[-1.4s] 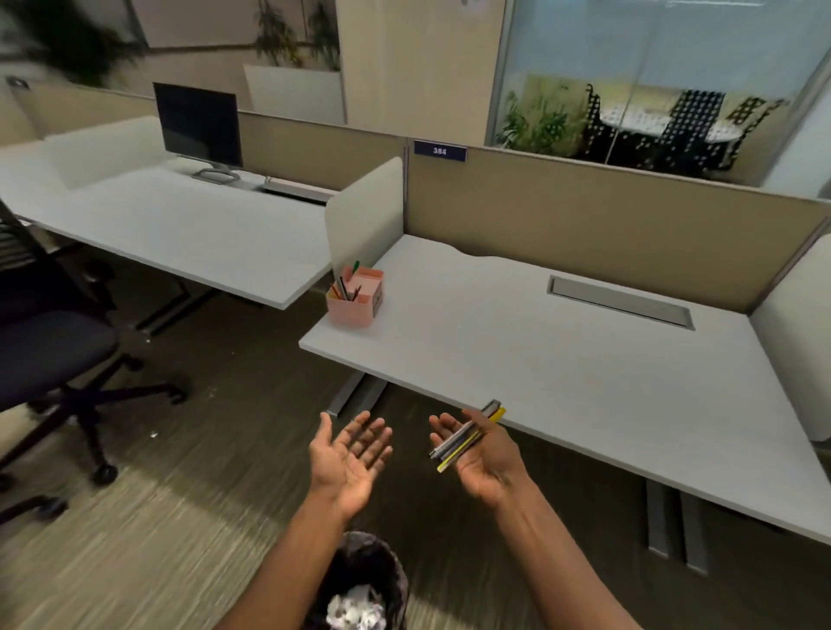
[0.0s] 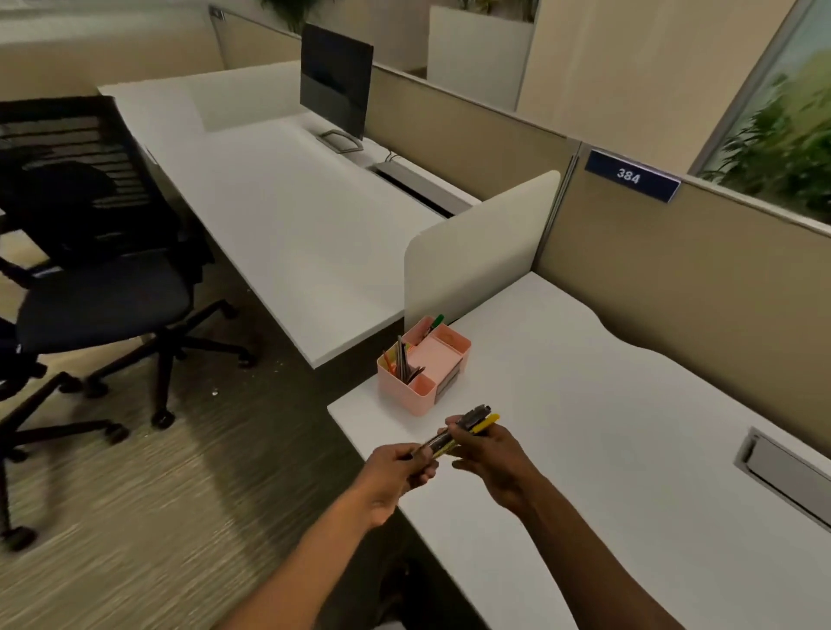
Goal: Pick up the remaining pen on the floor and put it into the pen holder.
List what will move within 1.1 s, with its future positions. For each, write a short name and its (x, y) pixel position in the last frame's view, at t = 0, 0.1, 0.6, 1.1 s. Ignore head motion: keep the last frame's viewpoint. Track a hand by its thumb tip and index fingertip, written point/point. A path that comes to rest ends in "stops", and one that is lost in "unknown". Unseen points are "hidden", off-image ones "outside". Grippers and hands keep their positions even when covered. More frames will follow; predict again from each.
bunch of black, grey and yellow pens: (456, 433) (454, 413) (450, 371) (444, 374)
left hand: (429, 456)/(439, 457) (426, 431)/(435, 431) (393, 393)/(391, 386) (399, 429)/(393, 396)
right hand: (451, 429)/(445, 424) (446, 408)/(445, 405) (446, 369)/(450, 369) (435, 372)/(442, 370)

